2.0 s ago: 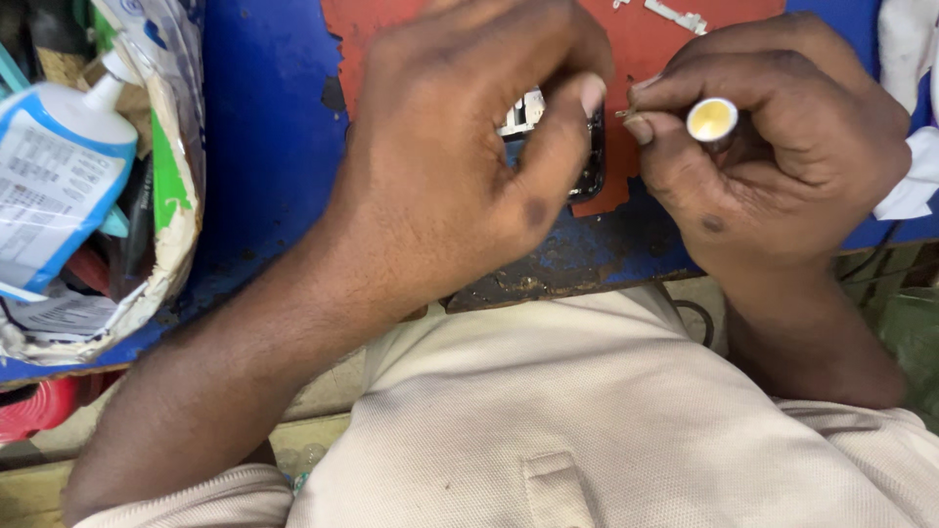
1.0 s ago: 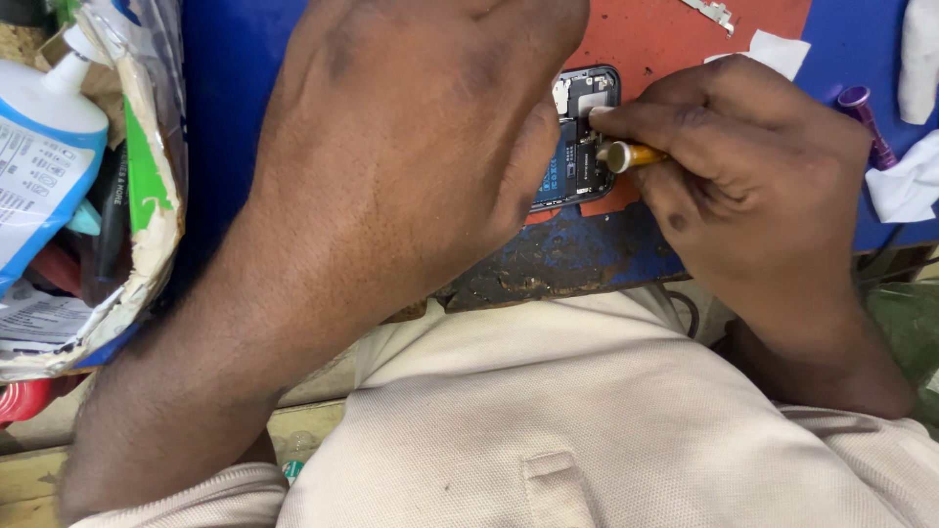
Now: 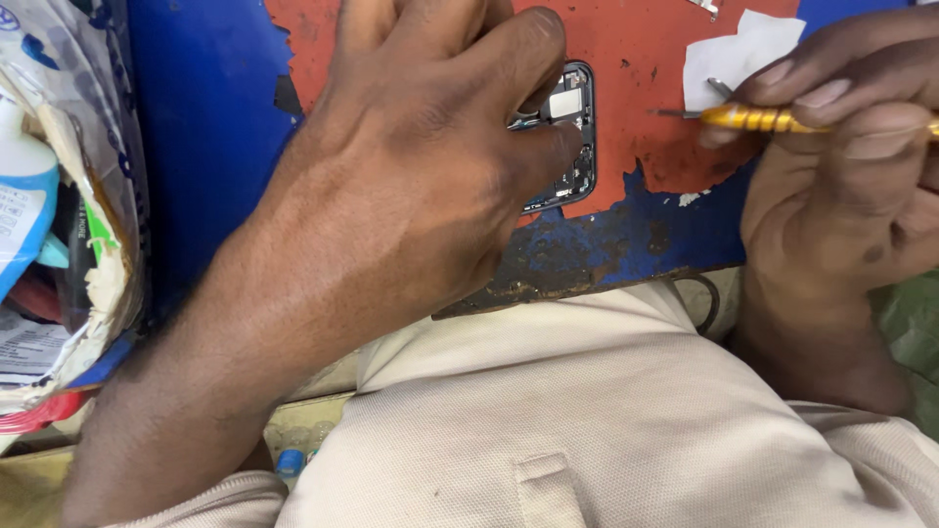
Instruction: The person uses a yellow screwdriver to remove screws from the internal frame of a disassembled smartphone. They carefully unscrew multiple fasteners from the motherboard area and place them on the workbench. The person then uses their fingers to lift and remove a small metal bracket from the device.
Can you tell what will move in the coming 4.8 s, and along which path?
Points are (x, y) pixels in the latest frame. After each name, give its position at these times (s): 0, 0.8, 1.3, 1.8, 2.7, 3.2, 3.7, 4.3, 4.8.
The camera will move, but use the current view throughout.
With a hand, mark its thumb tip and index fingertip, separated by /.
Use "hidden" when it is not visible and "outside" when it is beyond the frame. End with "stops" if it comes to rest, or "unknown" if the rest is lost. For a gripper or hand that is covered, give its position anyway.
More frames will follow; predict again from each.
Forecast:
yellow screwdriver: (814, 122) (748, 167) (806, 142) outside outside (769, 11) (716, 38) (703, 43) (756, 26)
opened smartphone: (555, 139) (558, 136) (537, 199) stops
left hand: (523, 190)/(538, 169) (525, 194)/(542, 165) (508, 182)/(521, 156) (380, 25)/(398, 22) (550, 57)/(538, 11) (465, 71)/(473, 47) (463, 64)/(483, 40) (452, 31)/(478, 20) (466, 62)/(473, 49)
right hand: (754, 104)/(768, 86) (682, 146)/(744, 124) (749, 123)/(755, 119) (764, 26)/(729, 70) outside/(794, 0) (712, 30)/outside (694, 34)/outside (680, 43)/outside (686, 39)/outside

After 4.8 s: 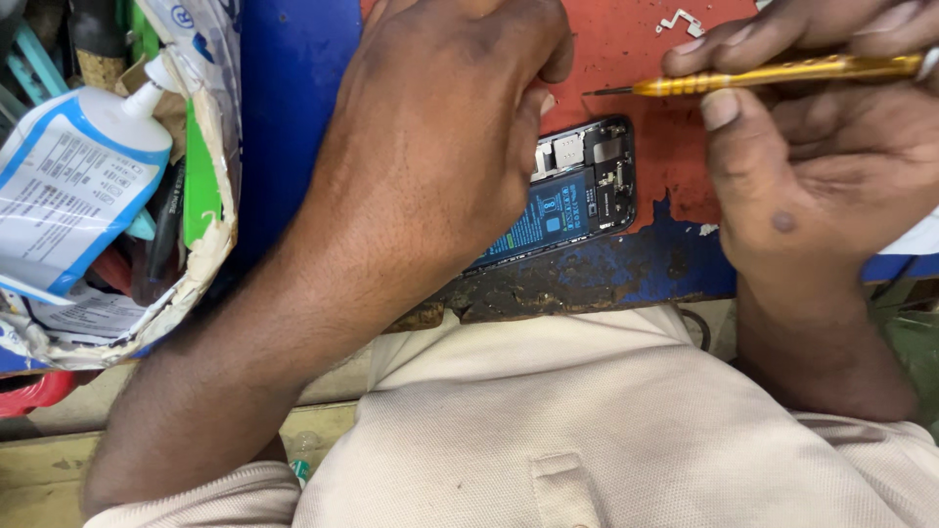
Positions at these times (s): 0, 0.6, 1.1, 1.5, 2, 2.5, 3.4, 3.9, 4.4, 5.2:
yellow screwdriver: (775, 76) outside hidden hidden hidden (702, 17) (744, 65) (752, 85) (742, 92) (747, 201)
left hand: (526, 85)/(537, 75) (547, 100)/(555, 75) (564, 71)/(614, 50) (573, 75)/(639, 14) (400, 44)/(422, 29) (470, 30)/outside (551, 127)/(513, 115) (553, 125)/(510, 111) (548, 133)/(510, 111) (535, 180)/(531, 179)
right hand: (714, 83)/(802, 39) (681, 9)/outside outside outside outside (658, 46)/outside (690, 75)/(733, 36) (680, 93)/(728, 70) (673, 102)/(807, 49) (684, 186)/(756, 160)

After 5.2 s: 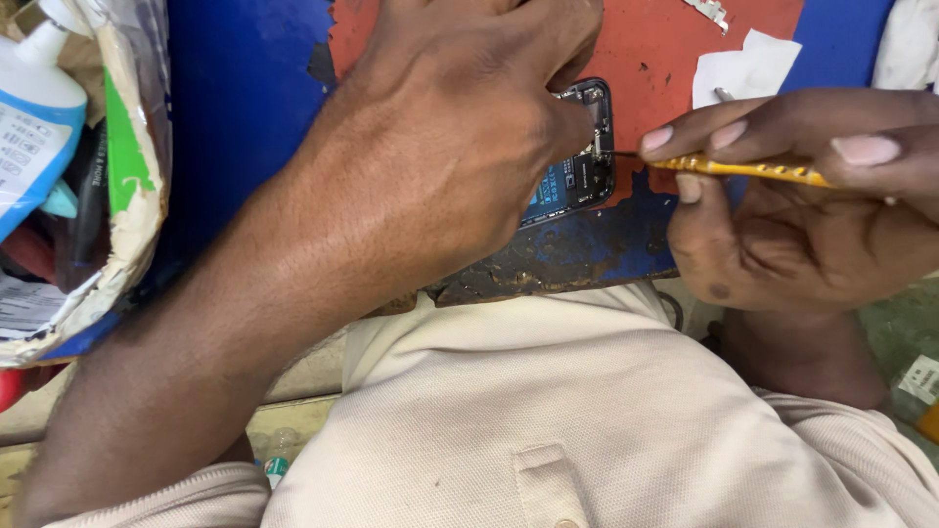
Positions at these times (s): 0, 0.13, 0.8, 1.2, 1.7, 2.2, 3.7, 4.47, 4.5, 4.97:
yellow screwdriver: (770, 172) (741, 176) (658, 176) (638, 158) (620, 153) hidden (615, 241) (603, 245) (603, 245) (760, 154)
opened smartphone: (560, 169) (559, 170) (566, 176) (571, 172) (571, 173) (581, 175) (542, 160) (541, 166) (541, 163) (508, 171)
left hand: (560, 150)/(554, 152) (556, 157)/(547, 154) (556, 153)/(560, 139) (563, 169)/(544, 166) (564, 185)/(544, 166) (569, 173)/(532, 145) (533, 169)/(580, 125) (515, 132)/(615, 28) (515, 129)/(614, 28) (546, 150)/(589, 10)
right hand: (703, 159)/(784, 128) (680, 164)/(754, 131) (636, 170)/(681, 153) (642, 173)/(683, 168) (622, 175)/(660, 154) (628, 165)/(650, 158) (620, 225)/(591, 175) (597, 229)/(585, 176) (596, 228)/(586, 176) (760, 172)/(800, 109)

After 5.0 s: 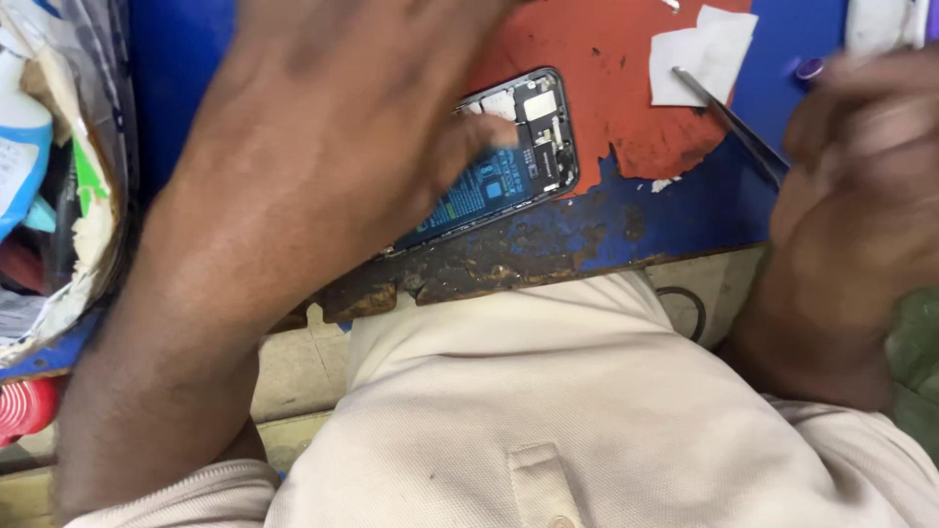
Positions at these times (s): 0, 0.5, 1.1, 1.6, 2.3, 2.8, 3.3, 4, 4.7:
yellow screwdriver: (730, 131) outside outside outside (768, 1) (724, 37) (580, 185) (607, 212) (661, 193)
opened smartphone: (484, 169) (518, 131) (505, 123) (510, 123) (510, 137) (499, 144) (501, 145) (498, 138) (495, 138)
small dark phone component: hidden hidden hidden hidden hidden (615, 91) (542, 128) stops
left hand: (495, 151)/(507, 7) (496, 221)/(476, 57) (492, 210)/(470, 33) (506, 212)/(470, 47) (493, 112)/(457, 44) (465, 111)/(446, 68) (444, 110)/(435, 83) (442, 105)/(428, 90) (439, 102)/(428, 85)
right hand: (733, 150)/(765, 81) outside outside outside (696, 39)/(704, 54) (641, 88)/(634, 84) (557, 137)/(555, 117) (579, 151)/(557, 127) (615, 147)/(586, 113)

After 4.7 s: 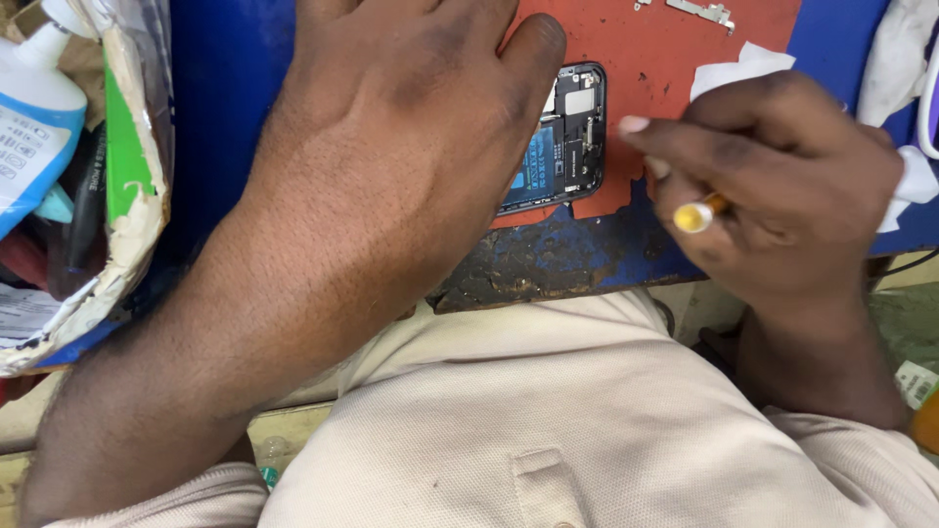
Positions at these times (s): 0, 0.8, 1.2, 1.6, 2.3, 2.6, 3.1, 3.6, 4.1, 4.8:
yellow screwdriver: (701, 213) (629, 223) (846, 123) (763, 59) (779, 71) (786, 77) (798, 87) (767, 90) (752, 92) (811, 81)
long silver metal bracket: (694, 10) (694, 10) (694, 10) (694, 10) (694, 51) (695, 68) (624, 121) (611, 143) (610, 147) (587, 134)
left hand: (500, 102)/(492, 84) (494, 95)/(486, 85) (495, 103)/(490, 87) (494, 103)/(509, 68) (504, 83)/(531, 22) (488, 70)/(478, 50) (458, 141)/(478, 113) (524, 167)/(551, 138) (528, 181)/(552, 155) (530, 154)/(517, 164)
right hand: (655, 163)/(635, 127) (617, 186)/(585, 135) (755, 104)/(754, 90) (752, 49)/(747, 43) (747, 65)/(750, 78) (734, 92)/(741, 102) (699, 108)/(696, 100) (671, 100)/(679, 101) (662, 102)/(659, 92) (667, 94)/(672, 77)

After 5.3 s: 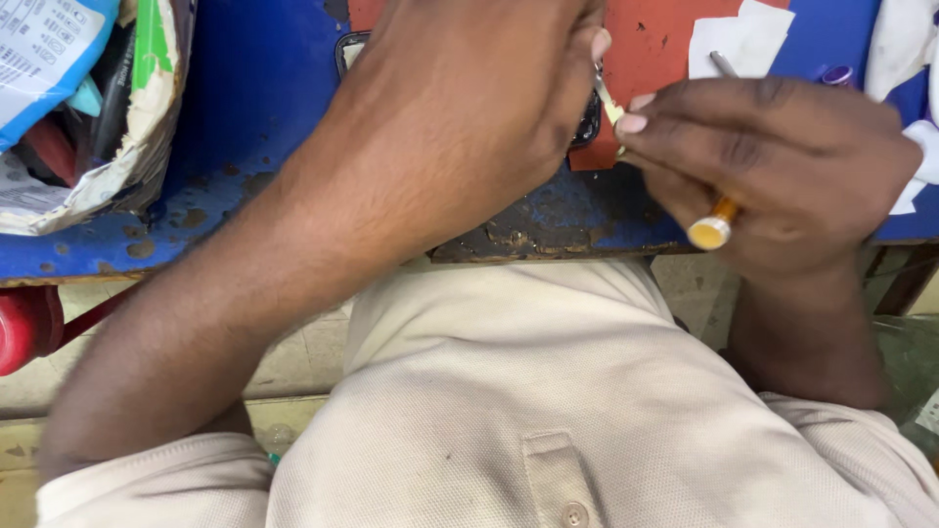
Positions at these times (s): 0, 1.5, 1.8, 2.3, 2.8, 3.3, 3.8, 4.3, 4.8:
yellow screwdriver: (716, 223) (628, 244) (629, 242) (624, 243) (862, 182) (780, 185) (743, 200) stops
opened smartphone: (469, 91) (569, 113) (570, 132) (584, 105) (575, 104) (570, 111) (573, 117) (571, 119) (559, 116)
long silver metal bracket: (609, 103) (605, 78) (600, 72) (598, 90) (590, 92) (589, 99) (593, 106) stops
left hand: (597, 35)/(580, 33) (553, 95)/(568, 77) (563, 130)/(577, 107) (569, 149)/(571, 124) (546, 151)/(543, 143) (539, 164)/(537, 148) (535, 157)/(546, 148) (540, 156)/(548, 148) (542, 172)/(552, 145)
right hand: (639, 131)/(638, 123) (600, 155)/(608, 142) (598, 158)/(610, 148) (591, 164)/(607, 149) (840, 217)/(795, 186) (726, 181)/(747, 164) (659, 174)/(681, 183) (654, 177)/(680, 183) (651, 173)/(678, 174)

